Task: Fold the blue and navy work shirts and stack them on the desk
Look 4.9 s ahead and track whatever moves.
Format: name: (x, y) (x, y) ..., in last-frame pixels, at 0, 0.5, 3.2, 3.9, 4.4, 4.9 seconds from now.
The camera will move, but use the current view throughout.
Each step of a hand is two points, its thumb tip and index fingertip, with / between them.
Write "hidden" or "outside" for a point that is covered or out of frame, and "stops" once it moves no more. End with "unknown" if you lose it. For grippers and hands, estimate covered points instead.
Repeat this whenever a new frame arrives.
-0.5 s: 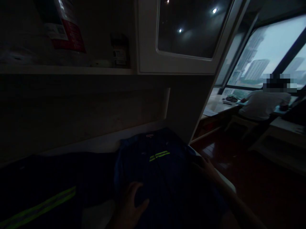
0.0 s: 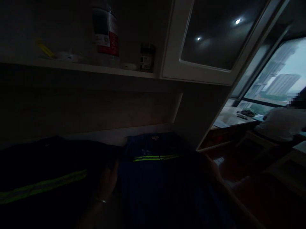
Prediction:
navy work shirt with reflective stripe and chest logos: (163, 188) outside (39, 207) outside outside outside
left hand: (118, 161)/(118, 162) (92, 213)/(92, 204) outside outside unknown
right hand: (202, 160)/(199, 156) (211, 177)/(212, 170) (90, 140)/(96, 142) (106, 155)/(107, 150) (103, 171)/(101, 171) (101, 185)/(97, 178)

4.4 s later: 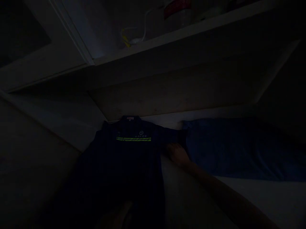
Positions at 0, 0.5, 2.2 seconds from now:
navy work shirt with reflective stripe and chest logos: (125, 175) (125, 168) (140, 137)
right hand: (168, 149)/(165, 148) (168, 160)/(164, 153) (285, 140)/(287, 144)

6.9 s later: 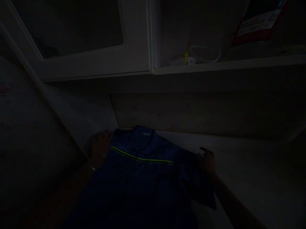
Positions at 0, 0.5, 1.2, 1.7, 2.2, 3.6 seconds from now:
blue short-sleeved work shirt with thin stripe: (136, 188) (135, 190) (139, 209) (128, 221) (116, 222) (137, 178)
left hand: (108, 139)/(113, 134) (103, 151)/(104, 153) (123, 190)/(125, 177) (82, 220)/(86, 204) outside/(144, 210) (172, 191)/(171, 191)
right hand: (196, 152)/(197, 147) (196, 178)/(189, 170) (187, 181)/(181, 170) (188, 188)/(182, 178) outside/(149, 224) (189, 185)/(186, 193)

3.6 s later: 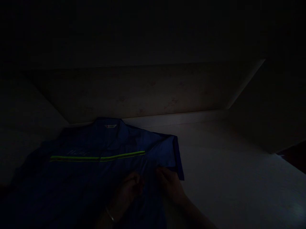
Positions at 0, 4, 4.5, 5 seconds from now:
blue short-sleeved work shirt with thin stripe: (91, 188) hidden hidden (187, 225)

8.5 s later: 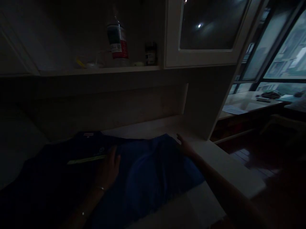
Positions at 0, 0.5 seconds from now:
blue short-sleeved work shirt with thin stripe: (151, 175) (158, 166)
left hand: (119, 156)/(116, 147) (141, 159)/(139, 153)

